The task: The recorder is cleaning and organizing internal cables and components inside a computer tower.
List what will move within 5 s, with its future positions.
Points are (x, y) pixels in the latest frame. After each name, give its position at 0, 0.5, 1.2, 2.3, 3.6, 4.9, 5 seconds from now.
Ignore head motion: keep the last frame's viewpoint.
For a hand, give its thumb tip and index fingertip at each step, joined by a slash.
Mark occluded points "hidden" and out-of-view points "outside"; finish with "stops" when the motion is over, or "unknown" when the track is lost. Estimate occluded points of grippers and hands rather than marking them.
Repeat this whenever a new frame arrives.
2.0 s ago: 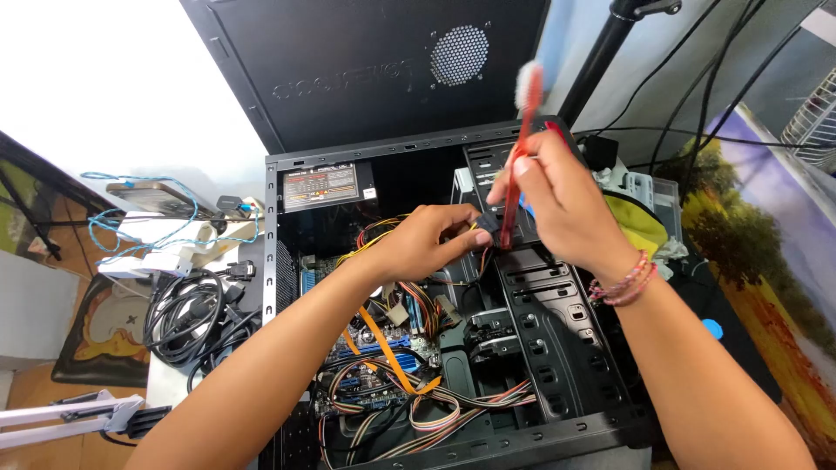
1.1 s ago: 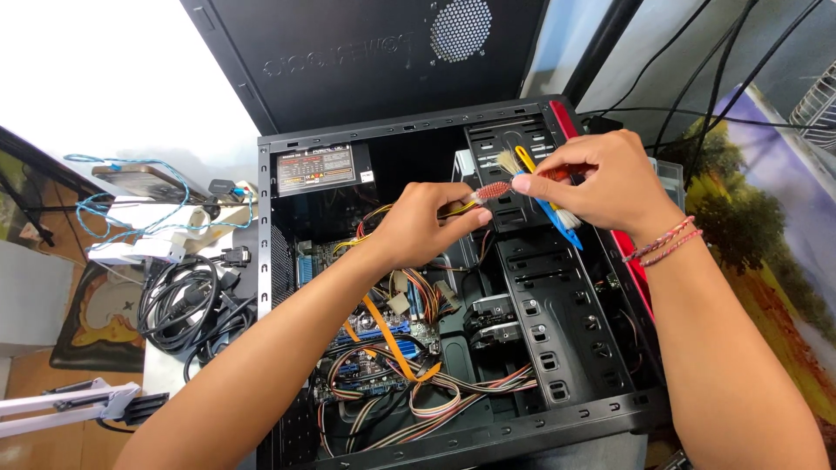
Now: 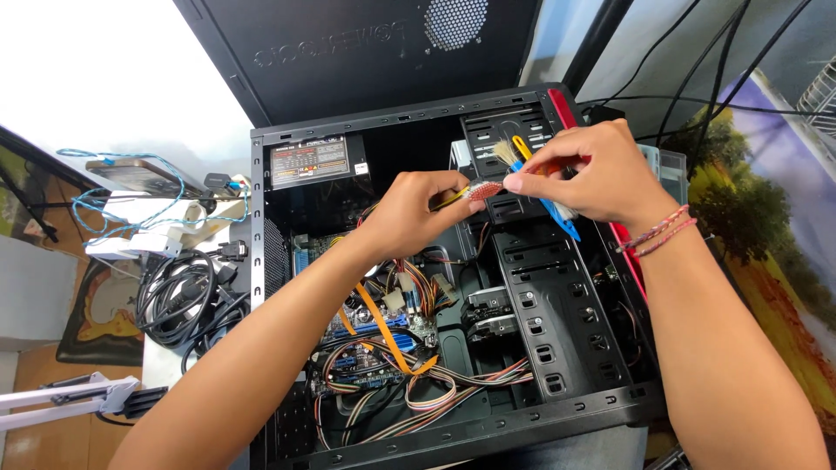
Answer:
left hand: (481, 205)/(464, 209) (473, 207)/(461, 205) (471, 201)/(452, 197) (462, 190)/(467, 201) stops
right hand: (514, 189)/(529, 174) (509, 194)/(531, 185) (505, 173)/(530, 166) (515, 177)/(535, 162) (523, 190)/(534, 165) (509, 180)/(527, 170) (517, 170)/(536, 159)

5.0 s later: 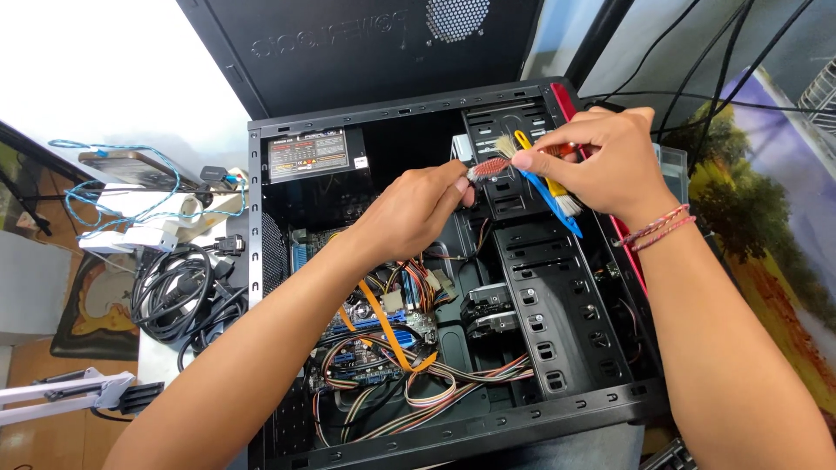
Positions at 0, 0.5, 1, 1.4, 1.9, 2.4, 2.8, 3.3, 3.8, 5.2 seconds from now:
red toothbrush: (532, 155) (528, 156) (525, 173) (529, 170) (530, 172) (531, 166) (533, 168) (525, 179) (523, 179) (528, 163)
power cable with black connector and yellow wires: (466, 180) (462, 181) (459, 197) (463, 200) (460, 202) (460, 200) (459, 197) (453, 198) (452, 195) (457, 193)
left hand: (464, 183)/(460, 198) (476, 190)/(464, 199) (474, 210)/(460, 201) (471, 216)/(458, 205) (468, 219)/(457, 201) (469, 216)/(459, 199) (467, 211)/(455, 195) (461, 204)/(453, 192) (462, 202)/(452, 189) (469, 208)/(455, 192)
right hand: (518, 165)/(537, 154) (516, 159)/(528, 151) (511, 182)/(535, 172) (508, 188)/(542, 179) (511, 192)/(544, 176) (512, 183)/(544, 173) (512, 191)/(541, 172) (505, 201)/(534, 189) (509, 203)/(536, 184) (507, 180)/(539, 172)

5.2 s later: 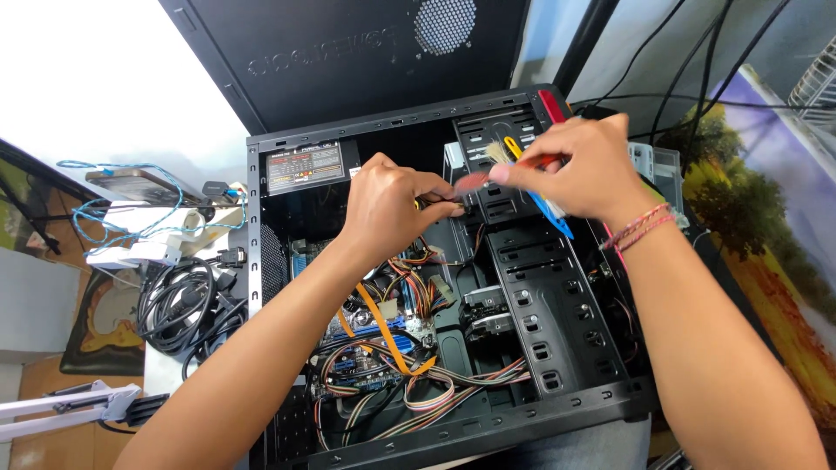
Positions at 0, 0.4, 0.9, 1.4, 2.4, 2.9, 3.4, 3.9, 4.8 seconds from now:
red toothbrush: (517, 167) (530, 144) (504, 158) (508, 166) (503, 172) (498, 171) (506, 167) (510, 166) (501, 166)
power cable with black connector and yellow wires: (449, 198) (446, 183) (442, 174) (442, 184) (438, 188) (435, 188) (439, 184) stops
left hand: (462, 213)/(447, 198) (455, 195)/(447, 175) (448, 176)/(439, 178) (459, 195)/(444, 190) (456, 198)/(443, 189) (454, 199)/(442, 189) (453, 197)/(446, 190) stops
right hand: (497, 185)/(528, 176) (518, 149)/(534, 144) (508, 162)/(508, 157) (514, 168)/(515, 158) (513, 176)/(514, 167) (506, 178)/(509, 168) (517, 171)/(519, 156) (520, 167)/(523, 155) (510, 173)/(511, 158)

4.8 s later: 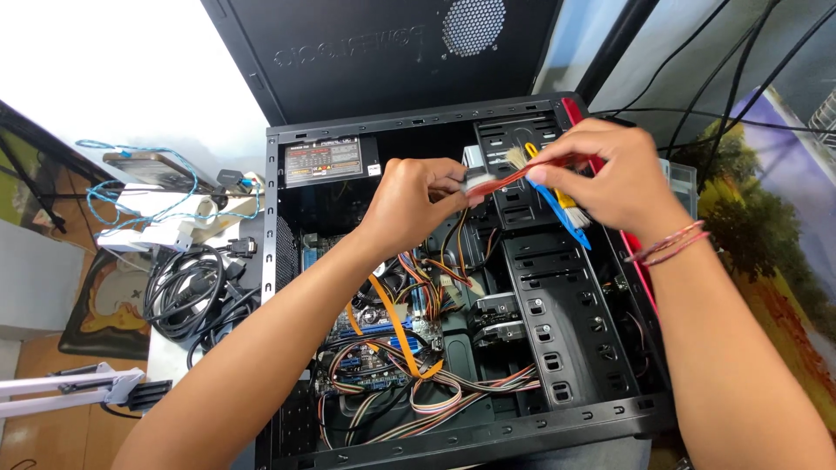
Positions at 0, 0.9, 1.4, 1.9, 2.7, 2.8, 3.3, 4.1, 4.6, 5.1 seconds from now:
left hand: (478, 201)/(471, 188) (477, 200)/(469, 184) (477, 199)/(467, 184) (471, 193)/(465, 179) (474, 185)/(472, 178) stops
right hand: (534, 177)/(537, 163) (540, 170)/(540, 164) (535, 177)/(544, 162) (546, 167)/(552, 152) (549, 175)/(555, 156) (545, 179)/(551, 159) (536, 182)/(540, 163) stops

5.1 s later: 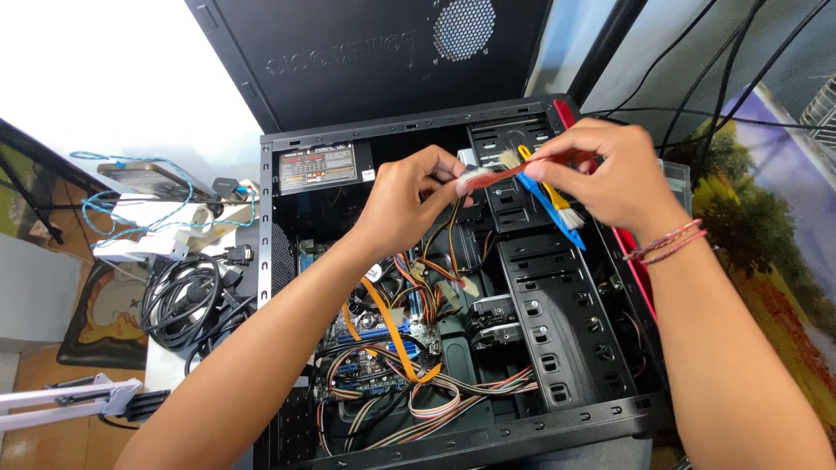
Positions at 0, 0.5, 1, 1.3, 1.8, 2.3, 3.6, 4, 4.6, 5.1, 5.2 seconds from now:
red toothbrush: (524, 167) (528, 169) (524, 169) (555, 130) (520, 178) (517, 175) (451, 250) (451, 245) (529, 153) (508, 183) (508, 183)
power cable with black connector and yellow wires: (465, 176) (476, 178) (473, 179) (474, 172) (459, 199) (458, 196) (461, 156) (457, 138) (463, 160) (471, 181) (474, 176)
left hand: (464, 186)/(462, 179) (471, 186)/(471, 180) (468, 186)/(469, 180) (470, 183)/(458, 176) (473, 204)/(436, 181) (472, 201)/(435, 178) (441, 165)/(463, 140) (451, 171)/(458, 125) (455, 179)/(441, 163) (454, 201)/(472, 190) (460, 202)/(467, 189)
right hand: (530, 175)/(536, 160) (539, 174)/(543, 154) (537, 177)/(542, 154) (563, 133)/(567, 128) (530, 181)/(537, 166) (525, 178)/(532, 167) (461, 249)/(453, 241) (464, 248)/(446, 235) (530, 178)/(525, 148) (508, 206)/(504, 176) (506, 208)/(503, 181)

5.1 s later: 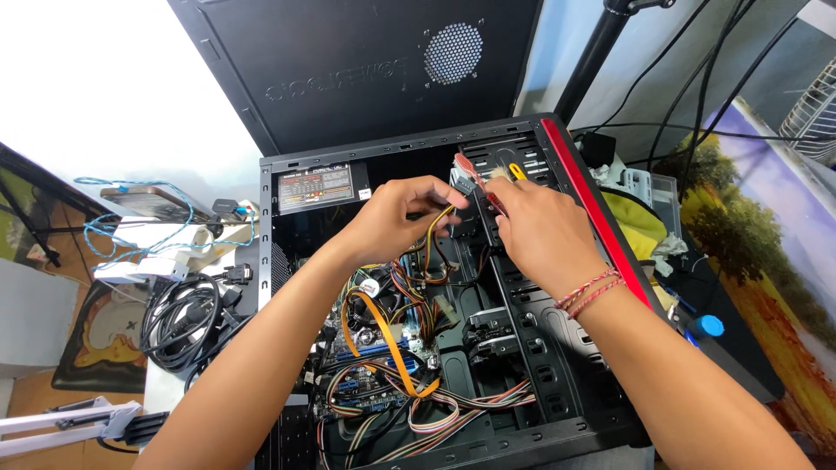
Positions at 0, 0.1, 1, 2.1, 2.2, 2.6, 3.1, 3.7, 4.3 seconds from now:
red toothbrush: (494, 200) (494, 200) (497, 217) stops
yellow-handled paintbrush: (517, 172) (517, 172) (533, 182) (495, 187) (495, 186) (497, 185) (488, 192) (499, 189) (505, 188)
power cable with black connector and yellow wires: (460, 197) (463, 193) (465, 209) (454, 217) stops
left hand: (444, 217)/(461, 206) (450, 217)/(457, 205) (463, 224)/(460, 210) (452, 227)/(452, 216) (454, 229)/(453, 221) (451, 228)/(450, 217) stops
right hand: (497, 221)/(492, 192) (494, 222)/(491, 197) (544, 195)/(556, 198) (486, 194)/(475, 192) (483, 194)/(472, 196) (488, 192)/(474, 188) (480, 202)/(468, 197) (488, 199)/(475, 188) (495, 200)/(480, 189)

